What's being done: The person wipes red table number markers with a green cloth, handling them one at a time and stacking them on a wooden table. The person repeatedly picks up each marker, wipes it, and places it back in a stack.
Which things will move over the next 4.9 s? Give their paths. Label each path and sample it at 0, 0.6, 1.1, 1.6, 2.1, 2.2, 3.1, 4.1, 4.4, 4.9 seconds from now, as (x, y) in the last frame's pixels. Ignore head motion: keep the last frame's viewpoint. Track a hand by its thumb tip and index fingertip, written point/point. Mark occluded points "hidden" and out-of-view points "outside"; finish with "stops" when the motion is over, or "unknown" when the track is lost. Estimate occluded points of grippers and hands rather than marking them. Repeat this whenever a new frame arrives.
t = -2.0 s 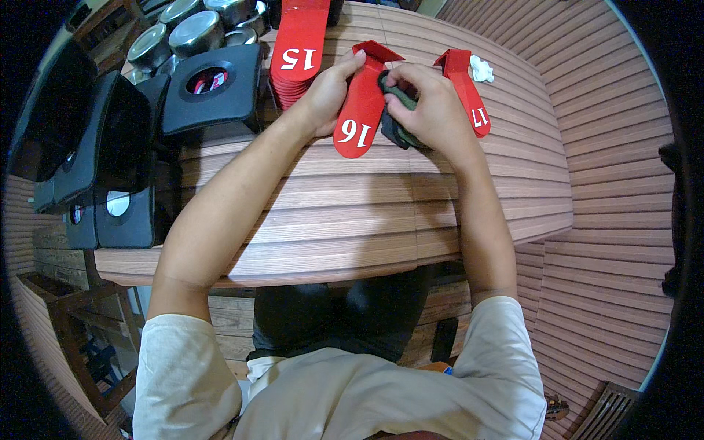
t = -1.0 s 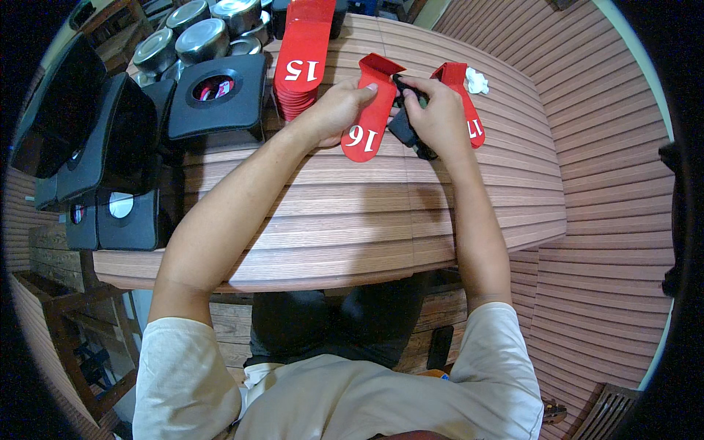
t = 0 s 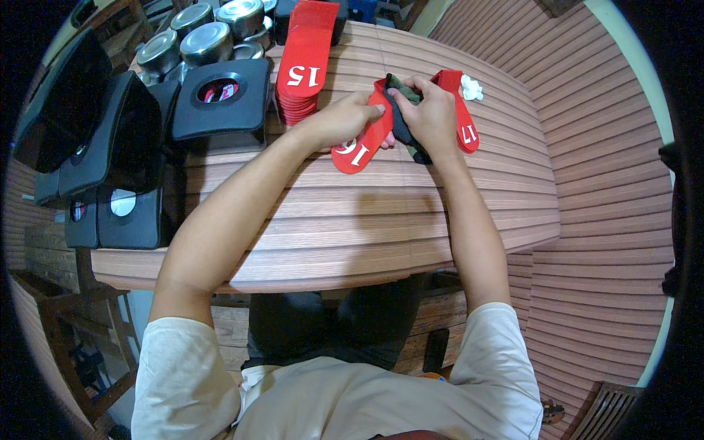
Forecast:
red table marker 16: (370, 132) (371, 116) (370, 105) (361, 98) (366, 97) (366, 104) (311, 48) (305, 48) stops
red table marker 17: (461, 112) (461, 112) (461, 112) (461, 112) (461, 112) (461, 112) (461, 112) (461, 112) (461, 112) (455, 97)
green and black cloth: (405, 121) (410, 112) (405, 124) (384, 120) (359, 143) (359, 143) (359, 143) (436, 122) (443, 118) (445, 133)
left hand: (385, 105)/(392, 114) (382, 95)/(394, 99) (373, 76)/(389, 87) (343, 66)/(370, 77) (363, 77)/(363, 92) (364, 85)/(361, 94) (351, 157)/(346, 158) (409, 114)/(397, 91) (395, 100)/(388, 91) (399, 110)/(394, 101)
right hand: (391, 89)/(402, 85) (418, 80)/(419, 77) (396, 102)/(396, 95) (373, 107)/(376, 85) (371, 97)/(384, 69) (374, 90)/(376, 71) (334, 30)/(349, 24) (442, 87)/(422, 89) (397, 127)/(419, 86) (449, 98)/(466, 89)

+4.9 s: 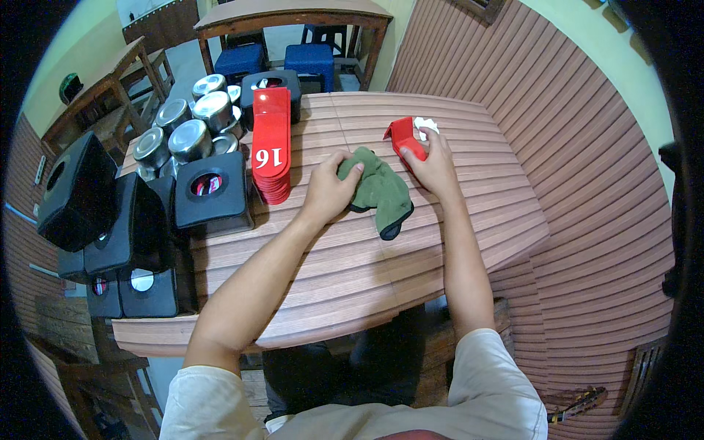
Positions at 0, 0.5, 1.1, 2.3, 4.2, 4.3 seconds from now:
red table marker 17: (408, 143) (413, 138) (334, 167) (332, 147) (342, 187) (343, 188)
green and black cloth: (381, 189) (392, 204) (384, 203) (332, 176) (392, 133) (388, 128)
left hand: (363, 169)/(357, 161) (376, 183)/(378, 179) (314, 135)/(341, 137) (315, 137)/(351, 147) (332, 146)/(360, 154) (333, 148)/(359, 157)
right hand: (406, 145)/(420, 130) (406, 150)/(429, 131) (373, 182)/(377, 154) (329, 213)/(327, 188) (414, 127)/(402, 122) (390, 136)/(384, 128)

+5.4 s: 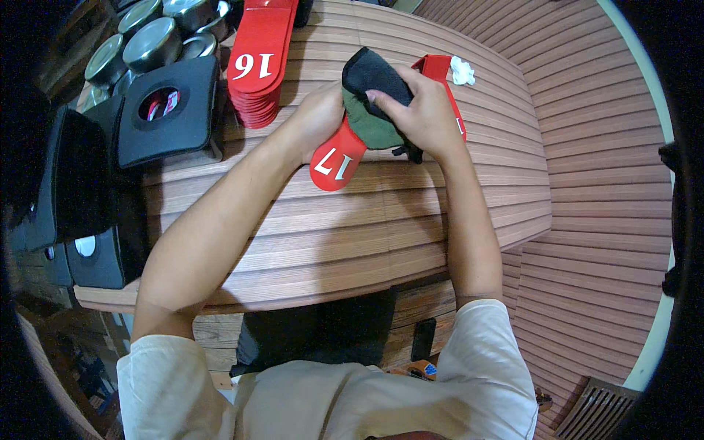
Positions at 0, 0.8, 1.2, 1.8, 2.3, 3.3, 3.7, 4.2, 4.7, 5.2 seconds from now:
red table marker 17: (341, 152) (346, 145) (338, 142) (341, 145) (359, 126) (352, 125) (357, 107) (356, 113) (360, 117) (361, 118)
green and black cloth: (373, 102) (371, 92) (358, 91) (370, 98) (438, 81) (407, 89) (391, 89) (387, 92) (392, 91) (395, 114)
left hand: (357, 80)/(378, 94) (359, 79)/(374, 85) (350, 79)/(364, 74) (353, 71)/(369, 74) (360, 74)/(381, 81) (384, 104)/(382, 88) (356, 64)/(384, 86) (346, 55)/(386, 93) (358, 61)/(391, 99) (361, 66)/(392, 107)
right hand: (367, 93)/(377, 75) (372, 78)/(385, 72) (363, 83)/(378, 74) (374, 75)/(378, 63) (473, 49)/(440, 52) (433, 52)/(412, 60) (396, 61)/(392, 50) (379, 78)/(379, 64) (378, 64)/(405, 66) (373, 67)/(386, 71)

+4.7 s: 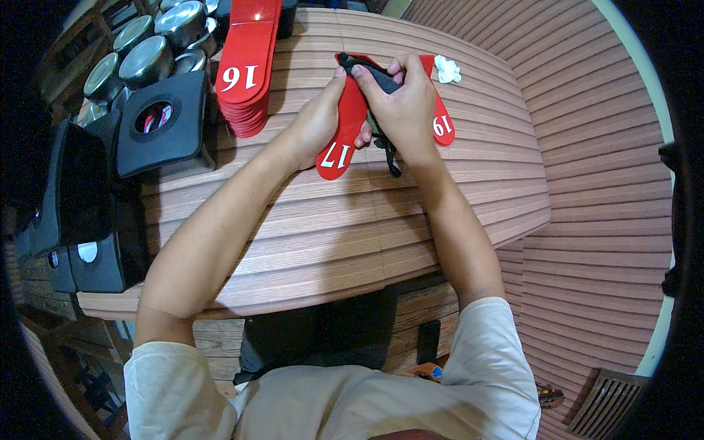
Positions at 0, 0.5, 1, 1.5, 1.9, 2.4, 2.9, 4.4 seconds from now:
red table marker 17: (347, 121) (347, 122) (346, 119) (346, 121) (343, 123) (347, 121) (342, 107) (336, 126)
green and black cloth: (376, 93) (381, 117) (386, 120) (382, 106) (375, 97) (393, 132) (357, 144) (386, 167)
left hand: (341, 67)/(376, 101) (343, 72)/(377, 110) (338, 69)/(374, 107) (336, 70)/(375, 101) (334, 69)/(373, 88) stops
right hand: (360, 68)/(388, 68) (356, 72)/(370, 76) (374, 79)/(384, 76) (368, 80)/(374, 68) (363, 87)/(356, 69) (380, 98)/(386, 84) (346, 173)/(339, 160) (354, 143)/(354, 129)

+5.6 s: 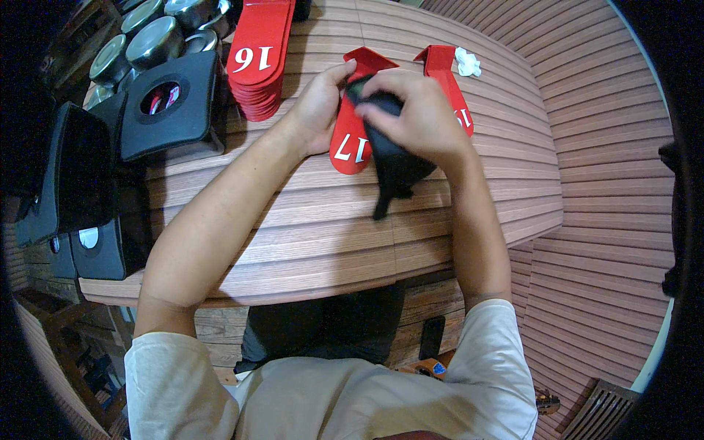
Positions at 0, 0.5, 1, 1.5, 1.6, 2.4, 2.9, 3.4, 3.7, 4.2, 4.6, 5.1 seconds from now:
red table marker 17: (351, 119) (356, 105) (362, 142) (368, 106) (368, 101) (365, 117) (363, 125) (369, 118) (353, 120) (363, 117) stops
green and black cloth: (393, 152) (409, 171) (403, 163) (395, 171) (397, 162) (438, 95) (411, 128) (427, 114) (385, 125) (393, 134) (433, 113) (426, 122)
left hand: (353, 61)/(388, 76) (348, 57)/(384, 76) (374, 64)/(369, 59) (374, 63)/(369, 58) (375, 63)/(370, 59) (363, 63)/(389, 80) (371, 70)/(391, 80) (362, 67)/(395, 81) (357, 63)/(389, 77) (370, 70)/(386, 68) (379, 69)/(398, 85) (375, 70)/(394, 86)
right hand: (361, 114)/(363, 95) (374, 150)/(371, 137) (363, 129)/(360, 108) (360, 154)/(352, 139) (364, 131)/(359, 115) (488, 38)/(477, 33) (393, 80)/(394, 64) (425, 56)/(430, 52) (371, 83)/(373, 73) (393, 93)/(385, 82) (449, 53)/(460, 51) (428, 78)/(406, 63)

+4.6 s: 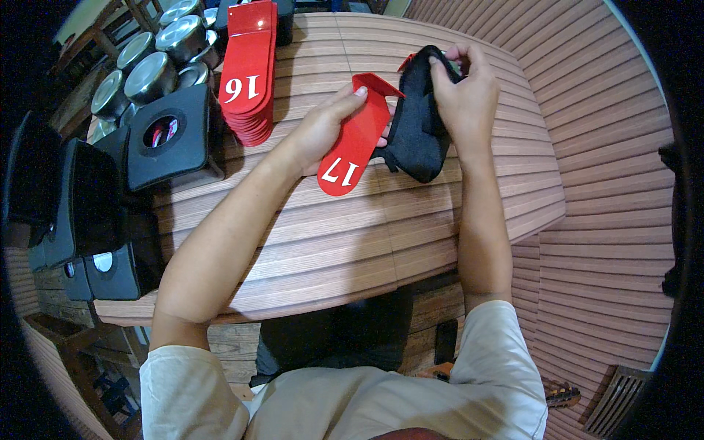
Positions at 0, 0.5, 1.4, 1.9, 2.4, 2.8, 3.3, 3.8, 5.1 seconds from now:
green and black cloth: (418, 121) (411, 130) (400, 133) (402, 130) (406, 124) (400, 129) (417, 113) (400, 138) (390, 138)
left hand: (361, 85)/(382, 97) (357, 86)/(379, 99) (354, 84)/(369, 82) (356, 85)/(370, 82) (341, 79)/(373, 92) (356, 79)/(371, 90) (353, 82)/(381, 92) (346, 82)/(374, 102) (341, 73)/(366, 78)
right hand: (427, 60)/(438, 56) (408, 88)/(386, 75) (375, 78)/(374, 71) (379, 79)/(370, 75) (399, 66)/(385, 52) (388, 77)/(385, 69) (436, 45)/(424, 42) (367, 87)/(368, 74) (358, 94)/(364, 84)

